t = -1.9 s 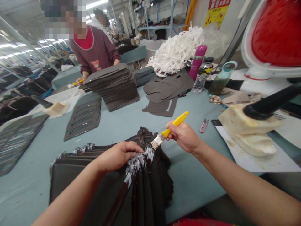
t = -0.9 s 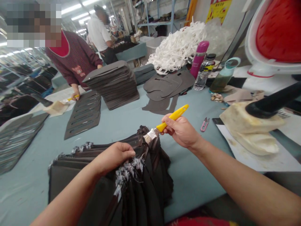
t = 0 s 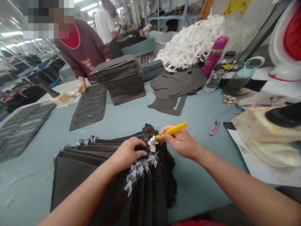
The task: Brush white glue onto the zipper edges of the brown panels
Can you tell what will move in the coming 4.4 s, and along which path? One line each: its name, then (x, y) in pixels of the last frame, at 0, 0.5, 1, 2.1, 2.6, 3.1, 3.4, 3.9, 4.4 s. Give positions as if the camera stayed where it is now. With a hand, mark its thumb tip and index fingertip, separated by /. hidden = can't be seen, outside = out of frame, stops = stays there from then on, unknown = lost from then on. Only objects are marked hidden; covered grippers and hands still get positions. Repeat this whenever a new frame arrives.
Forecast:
yellow-handled glue brush: (168, 132) (169, 135) (171, 132) (178, 140) (178, 139) (182, 139) (182, 138) (152, 124) (148, 123)
left hand: (145, 153)/(146, 149) (143, 152)/(143, 153) (143, 151)/(141, 154) (150, 157)/(153, 158) (151, 158)/(154, 161) (151, 159)/(152, 164) (142, 150)/(142, 152) (141, 152)/(136, 142) (140, 151)/(138, 145)
right hand: (161, 136)/(161, 138) (161, 139)/(161, 142) (165, 138)/(165, 140) (174, 140)/(173, 143) (177, 136)/(175, 140) (181, 138)/(179, 141) (181, 136)/(177, 138) (146, 124)/(148, 128) (144, 123)/(146, 126)

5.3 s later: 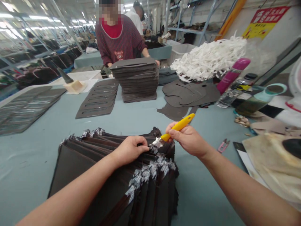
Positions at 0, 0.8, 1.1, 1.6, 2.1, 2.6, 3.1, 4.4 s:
yellow-handled glue brush: (173, 130) (191, 130) (188, 133) (203, 128) (200, 131) (206, 126) (213, 122) (187, 125)
fanned stack of glued brown zipper panels: (118, 178) (125, 164) (126, 166) (129, 174) (136, 180) (140, 177) (147, 171) (138, 169)
left hand: (148, 147)/(146, 150) (158, 140)/(161, 139) (160, 139)/(159, 139) (162, 138)/(158, 140) (178, 142)/(170, 143) (177, 144)/(169, 143) (172, 145)/(165, 149) (161, 142)/(157, 143)
right hand: (169, 128)/(168, 130) (192, 125)/(191, 130) (189, 128)/(186, 131) (202, 123)/(196, 125) (202, 125)/(195, 128) (206, 123)/(198, 126) (211, 120)/(203, 123) (185, 125)/(181, 129)

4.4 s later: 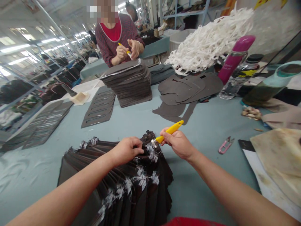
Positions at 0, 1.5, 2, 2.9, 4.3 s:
yellow-handled glue brush: (167, 133) (165, 134) (163, 140) (168, 138) (178, 141)
left hand: (144, 151)/(140, 152) (138, 154)/(140, 151) (140, 154)/(135, 154) (138, 153)/(142, 150) (139, 161)/(139, 160)
right hand: (163, 133)/(162, 137) (161, 135)/(160, 138) (157, 140)/(155, 143) (165, 136)/(165, 139) (169, 144)/(166, 143)

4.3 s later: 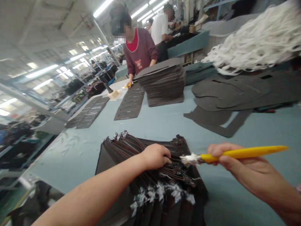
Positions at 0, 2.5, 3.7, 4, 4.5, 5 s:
yellow-handled glue brush: (230, 155) (231, 155) (202, 170) (201, 177) (161, 145) (143, 149)
fanned stack of glued brown zipper panels: (148, 182) (142, 188) (139, 187) (136, 193) (129, 203) (118, 214)
left hand: (168, 163)/(167, 162) (127, 161)/(134, 155) (139, 165)/(152, 148) (138, 165)/(146, 155) (139, 170)/(143, 158) (102, 179)/(105, 162)
right hand: (216, 155)/(209, 153) (218, 151)/(215, 149) (193, 169)/(195, 170) (191, 176)/(193, 178) (153, 162)/(155, 152) (146, 157)/(142, 155)

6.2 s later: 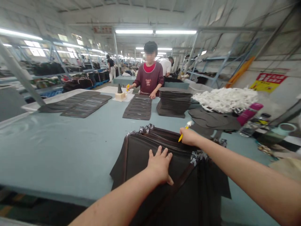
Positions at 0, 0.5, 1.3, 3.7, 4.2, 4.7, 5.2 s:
yellow-handled glue brush: (185, 131) (179, 130) (199, 134) (76, 134) (34, 152) (34, 148) (64, 142)
fanned stack of glued brown zipper panels: (167, 173) (168, 166) (159, 150) (7, 151) outside outside outside
left hand: (175, 186)/(173, 154) (175, 189)/(171, 154) (164, 138)/(166, 137) (11, 121)/(12, 123) outside outside unknown
right hand: (184, 141)/(181, 136) (179, 137)/(177, 134) (188, 142)/(190, 136) (66, 137)/(72, 134) (17, 167)/(30, 158) (17, 163)/(33, 155) (56, 149)/(62, 148)

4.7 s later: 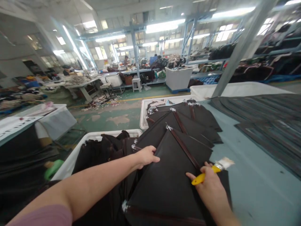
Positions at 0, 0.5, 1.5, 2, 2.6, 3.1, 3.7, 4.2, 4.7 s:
yellow-handled glue brush: (212, 171) (245, 195) (254, 200) outside hidden hidden hidden hidden hidden
fanned stack of glued brown zipper panels: (176, 160) (179, 152) (183, 138) (174, 133) hidden hidden hidden hidden hidden
right hand: (189, 175)/(201, 171) (223, 189)/(229, 194) (229, 192)/(233, 196) outside unknown

